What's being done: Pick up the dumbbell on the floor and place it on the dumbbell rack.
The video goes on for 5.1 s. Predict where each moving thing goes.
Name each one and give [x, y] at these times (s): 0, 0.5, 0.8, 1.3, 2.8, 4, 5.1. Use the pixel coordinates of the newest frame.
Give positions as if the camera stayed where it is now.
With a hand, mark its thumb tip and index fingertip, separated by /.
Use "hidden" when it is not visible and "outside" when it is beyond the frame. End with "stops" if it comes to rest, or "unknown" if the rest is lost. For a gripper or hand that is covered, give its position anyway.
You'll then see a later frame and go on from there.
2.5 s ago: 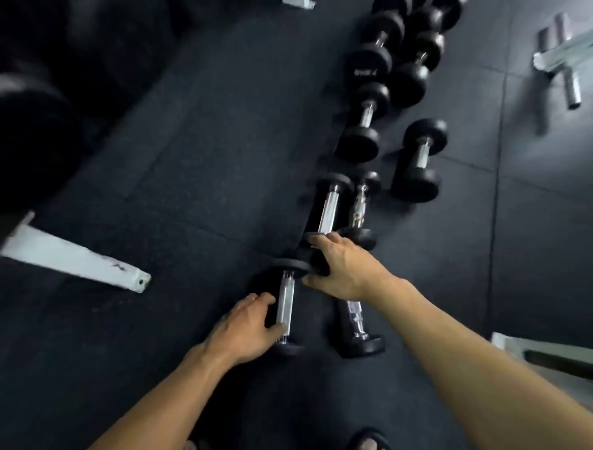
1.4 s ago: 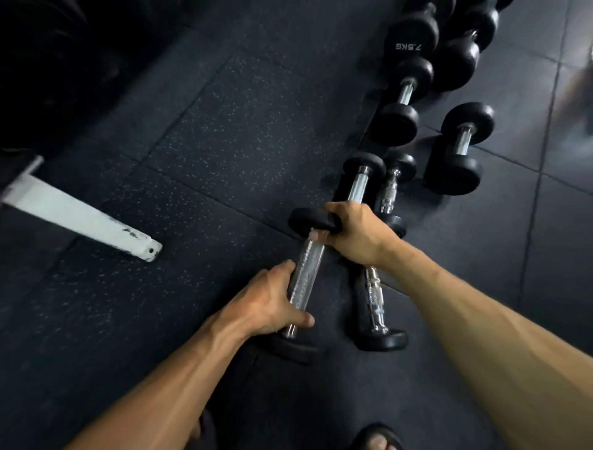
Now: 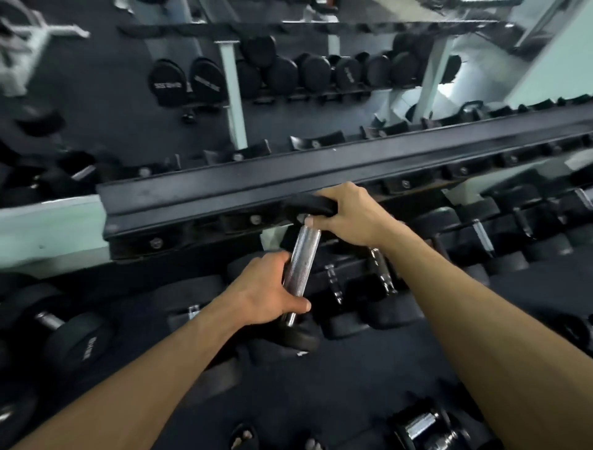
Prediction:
small black dumbbell with straight chrome handle: [300, 269] [188, 204] [154, 196] [144, 194] [141, 198] stops
left hand: [314, 306]/[297, 279] [208, 229]/[189, 214] [172, 215]/[155, 200] [156, 213]/[140, 196] [369, 317]/[358, 286] outside outside
right hand: [308, 222]/[310, 217] [183, 162]/[184, 160] [145, 158]/[144, 154] [143, 163]/[147, 162] [384, 272]/[385, 239] outside outside

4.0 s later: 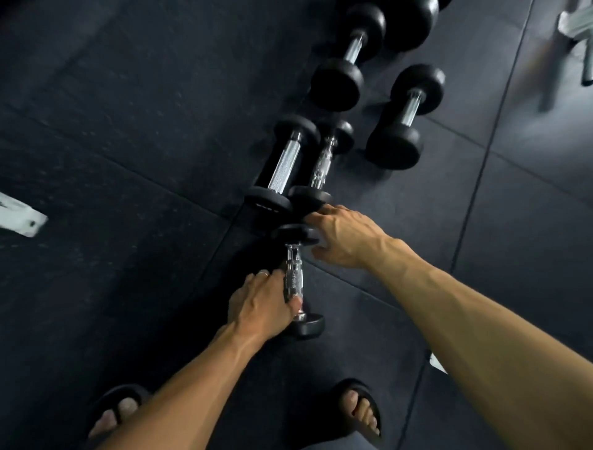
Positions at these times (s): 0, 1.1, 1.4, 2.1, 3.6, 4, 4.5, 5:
left hand: [303, 294]/[284, 276] [315, 337]/[289, 287] unknown
right hand: [309, 249]/[306, 222] [307, 227]/[311, 195] unknown

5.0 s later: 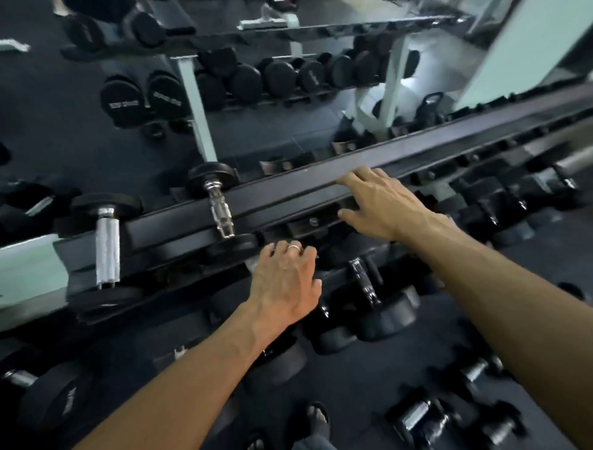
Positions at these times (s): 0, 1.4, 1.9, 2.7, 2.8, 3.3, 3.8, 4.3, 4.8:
small black dumbbell with straight chrome handle: [414, 415] [414, 415] [414, 415] [422, 414] [429, 416] [510, 423] [556, 364] [435, 264] [343, 197]
left hand: [325, 274]/[314, 249] [460, 444]/[453, 427] [419, 427]/[415, 407] [420, 431]/[419, 409] [427, 433]/[425, 408] outside/[502, 421] [564, 402]/[538, 365] [440, 299]/[420, 265] [358, 222]/[337, 203]
right hand: [339, 212]/[341, 181] [488, 437]/[490, 421] [432, 409]/[435, 392] [434, 401]/[435, 392] [443, 401]/[443, 393] [524, 399]/[520, 386] [566, 323]/[555, 306] [444, 225]/[437, 210] [343, 164]/[331, 154]

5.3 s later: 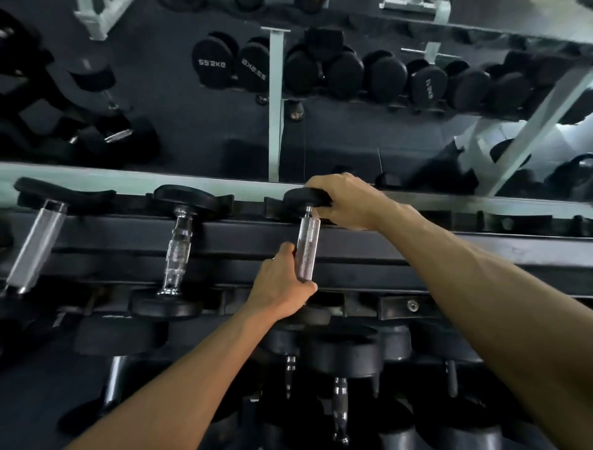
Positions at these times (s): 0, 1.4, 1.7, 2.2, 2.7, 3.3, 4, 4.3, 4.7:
left hand: [314, 283]/[300, 255] [349, 327]/[340, 284] outside/[405, 418] outside outside outside outside outside outside
right hand: [316, 213]/[307, 201] [370, 256]/[382, 215] [454, 398]/[479, 351] outside outside outside outside outside outside

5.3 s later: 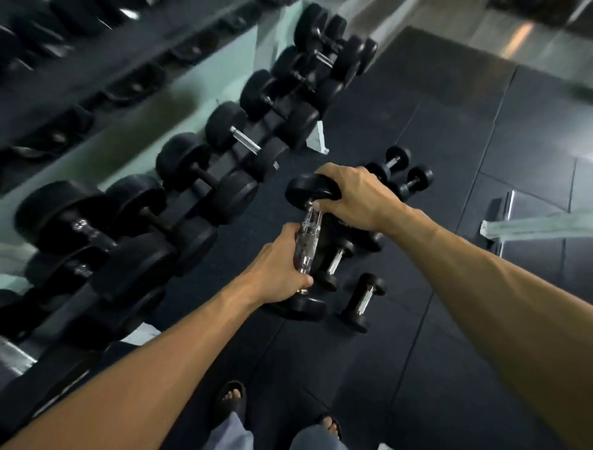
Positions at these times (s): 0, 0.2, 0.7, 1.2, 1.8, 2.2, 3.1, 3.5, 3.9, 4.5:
small black dumbbell with contoured chrome handle: [307, 245] [268, 202] [134, 123] outside outside [2, 87] stops
left hand: [312, 278]/[307, 228] [278, 239]/[265, 186] [150, 152]/[131, 108] [24, 105]/outside [23, 95]/outside [31, 100]/outside outside [68, 73]/[59, 66] [242, 123]/[239, 112] [374, 251]/[367, 245]
right hand: [313, 204]/[315, 181] [272, 157]/[272, 133] [129, 80]/[126, 58] outside outside outside outside [71, 45]/[70, 15] [251, 98]/[260, 72] [385, 234]/[393, 220]

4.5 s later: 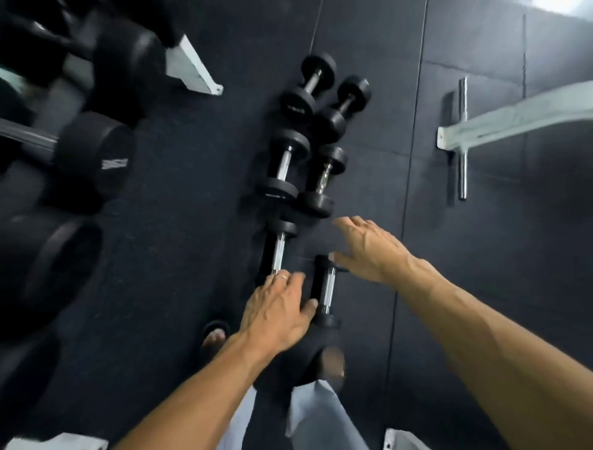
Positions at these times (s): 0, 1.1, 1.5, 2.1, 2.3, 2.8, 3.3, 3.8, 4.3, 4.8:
medium black dumbbell with thick round heads: [279, 253] [278, 256] [274, 256] [226, 256] [96, 220] hidden hidden hidden outside outside
left hand: [318, 296]/[306, 280] [285, 271]/[275, 252] [279, 271]/[271, 252] [250, 289]/[222, 245] [150, 271]/[114, 215] unknown
right hand: [329, 252]/[336, 217] [279, 237]/[280, 224] [279, 234]/[279, 218] [221, 203]/[209, 165] [71, 127]/[36, 67] unknown

